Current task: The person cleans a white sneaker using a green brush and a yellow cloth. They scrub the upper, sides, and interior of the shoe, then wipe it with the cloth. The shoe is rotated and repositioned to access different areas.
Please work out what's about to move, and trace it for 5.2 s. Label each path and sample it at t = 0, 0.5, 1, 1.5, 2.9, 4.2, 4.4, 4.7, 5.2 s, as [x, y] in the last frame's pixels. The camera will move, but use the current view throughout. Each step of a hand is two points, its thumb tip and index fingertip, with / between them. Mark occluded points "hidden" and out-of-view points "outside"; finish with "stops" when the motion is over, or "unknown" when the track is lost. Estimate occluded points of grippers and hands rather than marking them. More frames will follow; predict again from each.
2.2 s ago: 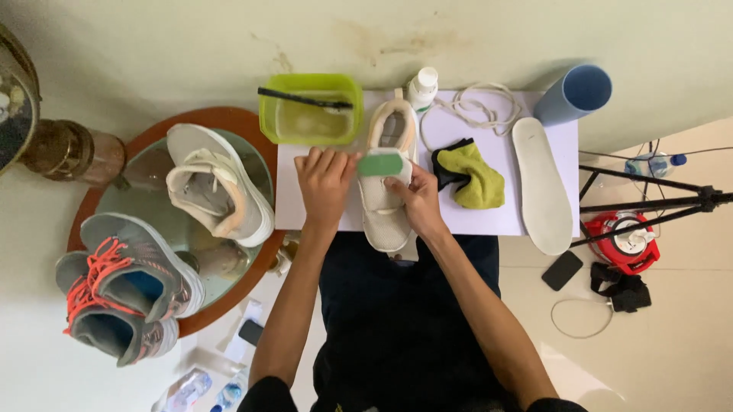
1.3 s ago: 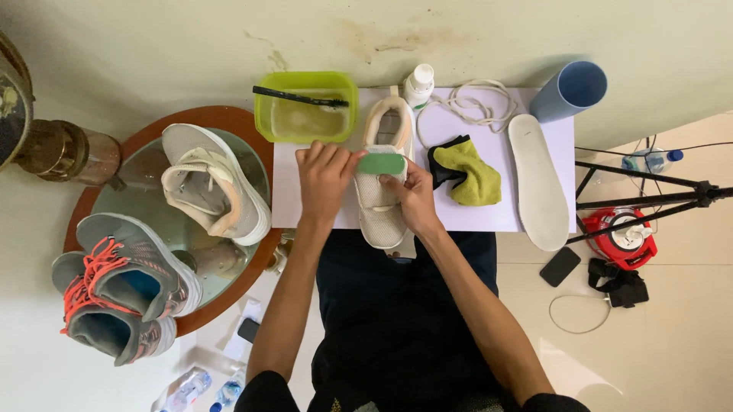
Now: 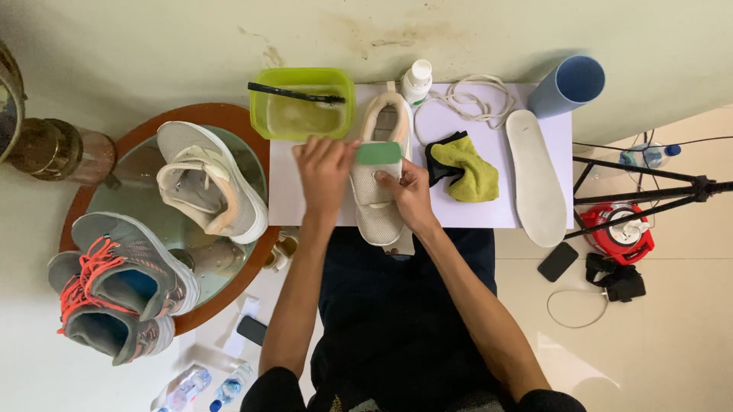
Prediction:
green scrub brush: [376, 153] [364, 156] [371, 160] [381, 163] [325, 120] [370, 193] [364, 161] [365, 182] [362, 162]
left hand: [361, 139]/[348, 159] [344, 147]/[334, 170] [353, 151]/[343, 173] [367, 150]/[355, 167] [308, 119]/[305, 120] [354, 198]/[351, 196] [348, 171]/[345, 165] [347, 186]/[342, 185] [345, 172]/[341, 173]
right hand: [376, 176]/[378, 161] [377, 173]/[378, 156] [377, 173]/[377, 158] [376, 175]/[376, 160] [380, 156]/[383, 150] [383, 139]/[382, 151] stops

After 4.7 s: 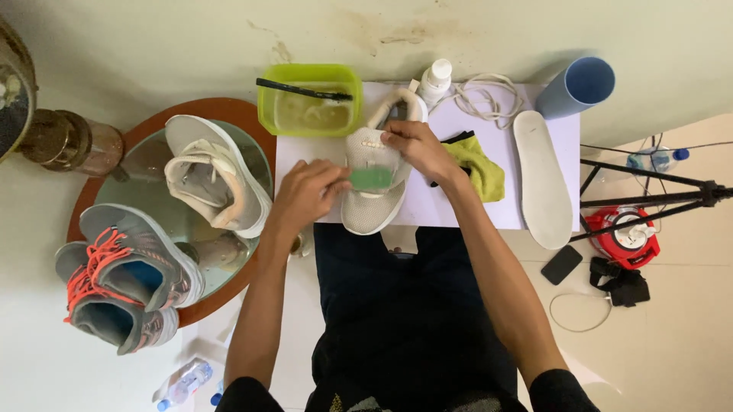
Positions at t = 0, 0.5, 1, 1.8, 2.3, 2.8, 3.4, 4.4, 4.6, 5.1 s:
green scrub brush: [369, 179] [367, 158] [375, 175] [380, 200] [373, 187] [393, 186] [386, 177] [401, 182] [387, 160] [386, 196]
left hand: [351, 182]/[346, 182] [350, 168]/[345, 169] [359, 179]/[355, 180] [366, 200]/[358, 203] [358, 187]/[351, 189] [383, 190]/[377, 193] [371, 181]/[362, 182] [389, 193]/[383, 187] [378, 175]/[370, 166] [369, 200]/[367, 200]

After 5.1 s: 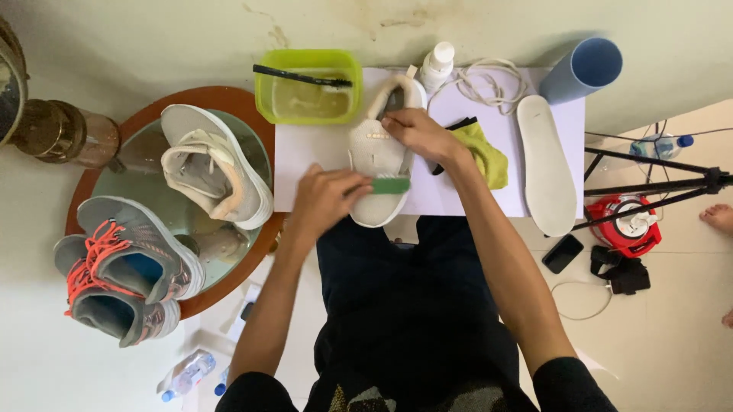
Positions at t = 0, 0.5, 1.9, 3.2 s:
green scrub brush: [388, 185] [392, 188] [359, 180] [360, 140]
left hand: [371, 189]/[369, 189] [376, 194]/[370, 192] [342, 178]/[335, 179] [341, 145]/[332, 149]
right hand: [387, 123]/[379, 127] [388, 123]/[386, 141] stops

